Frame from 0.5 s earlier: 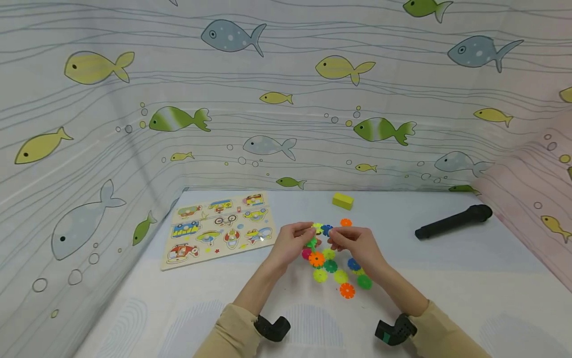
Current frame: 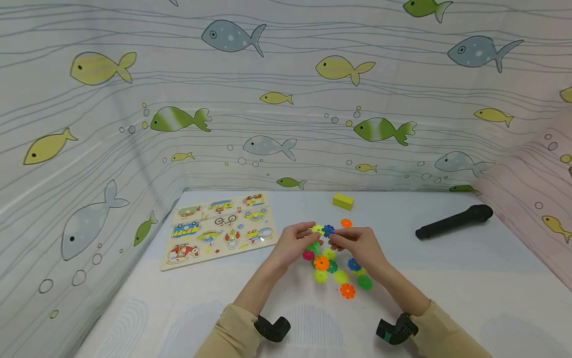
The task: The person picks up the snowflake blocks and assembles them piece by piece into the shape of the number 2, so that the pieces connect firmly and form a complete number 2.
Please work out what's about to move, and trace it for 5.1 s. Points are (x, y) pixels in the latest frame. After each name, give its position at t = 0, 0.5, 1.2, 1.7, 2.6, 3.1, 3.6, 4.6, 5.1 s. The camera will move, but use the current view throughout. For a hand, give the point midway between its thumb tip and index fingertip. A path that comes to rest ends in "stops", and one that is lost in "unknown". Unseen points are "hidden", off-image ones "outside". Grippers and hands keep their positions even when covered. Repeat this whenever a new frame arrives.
yellow snowflake block: (329, 254) (329, 254) (328, 254) (329, 256) (331, 235) (333, 234) (332, 234) stops
right hand: (325, 238) (327, 242) (322, 256) (323, 259) (325, 236) (327, 231) stops

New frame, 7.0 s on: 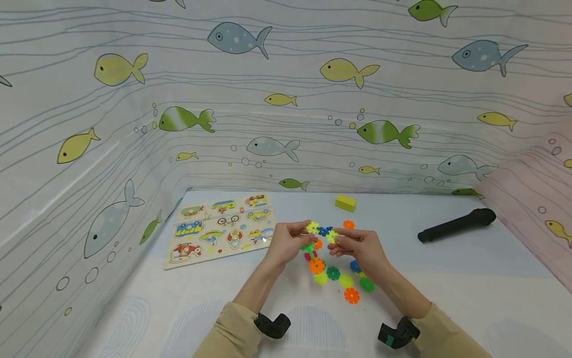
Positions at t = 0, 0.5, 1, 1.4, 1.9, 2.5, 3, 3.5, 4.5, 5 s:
dark green snowflake block: (333, 273) (333, 273) (333, 273) (333, 273) (333, 273) (333, 273) (333, 273) (332, 271) (338, 253) (340, 233)
right hand: (329, 235) (329, 235) (330, 231) (330, 231) (330, 233) (329, 232) (329, 251) (324, 272) (328, 261) (331, 242)

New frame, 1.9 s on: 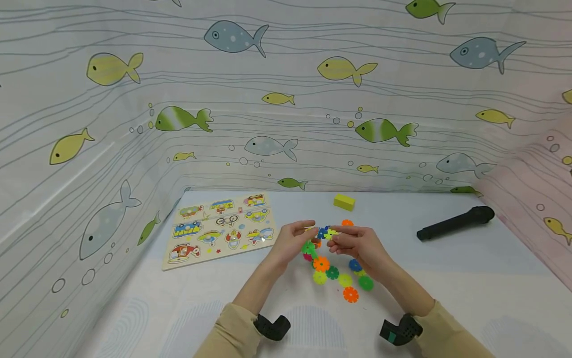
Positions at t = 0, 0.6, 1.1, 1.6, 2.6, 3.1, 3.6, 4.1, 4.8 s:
dark green snowflake block: (333, 272) (333, 272) (333, 272) (331, 271) (336, 252) (338, 233) (337, 232) (333, 234) (332, 235)
right hand: (328, 233) (328, 231) (328, 250) (322, 271) (326, 260) (330, 241) stops

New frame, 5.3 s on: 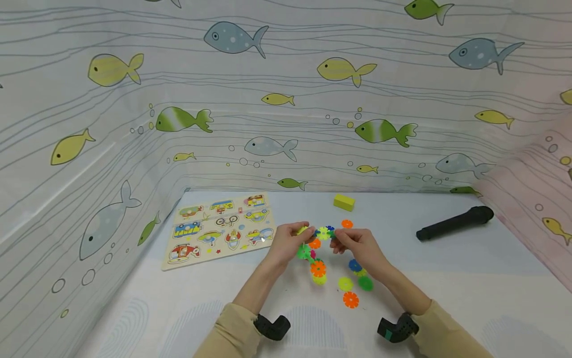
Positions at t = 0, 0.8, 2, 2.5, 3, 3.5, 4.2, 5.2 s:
dark blue snowflake block: hidden hidden (335, 249) (334, 253) (333, 256) (335, 257) (340, 233) (338, 233)
right hand: (328, 238) (330, 239) (330, 251) (330, 254) (330, 255) (330, 258) (336, 229) (333, 230)

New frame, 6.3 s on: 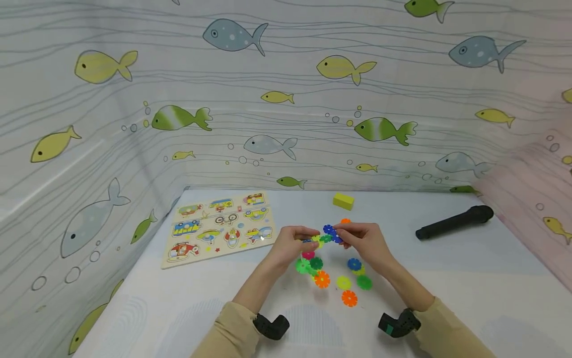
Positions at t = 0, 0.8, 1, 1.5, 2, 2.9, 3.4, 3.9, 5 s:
blue snowflake block: (354, 265) (354, 265) (354, 265) (354, 265) (354, 265) (353, 263) (354, 264) (344, 231) (338, 235)
right hand: (331, 231) (329, 233) (328, 233) (329, 231) (328, 235) (344, 264) (345, 268) (339, 234) (332, 238)

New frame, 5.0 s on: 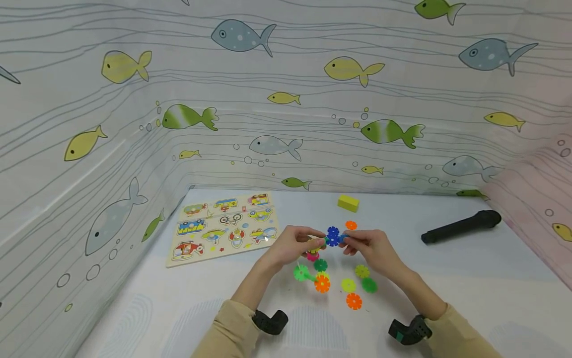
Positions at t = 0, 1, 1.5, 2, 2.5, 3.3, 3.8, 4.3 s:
multicolored snowflake block chain: (315, 259) (318, 271) (317, 240) (356, 212) (345, 216) (327, 205) stops
blue snowflake block: hidden hidden hidden (364, 211) (352, 213) (333, 201) (329, 197) (329, 197)
yellow snowflake block: hidden (320, 258) (325, 239) (356, 218) (347, 222) (331, 210) (327, 206) (327, 206)
dark green snowflake block: (325, 240) (331, 243) (334, 245) (350, 225) (340, 231) (327, 218) stops
dark blue snowflake block: (333, 239) (341, 260) (341, 253) (342, 231) (334, 238) (323, 228) stops
blue snowflake block: (344, 237) (352, 259) (351, 262) (336, 239) (331, 245) hidden hidden hidden
left hand: (320, 241) (327, 256) (309, 224) (304, 223) (334, 243) (322, 232) (317, 227) (318, 228)
right hand: (337, 240) (334, 254) (337, 253) (339, 237) (333, 242) (334, 247) (338, 279) (341, 286)

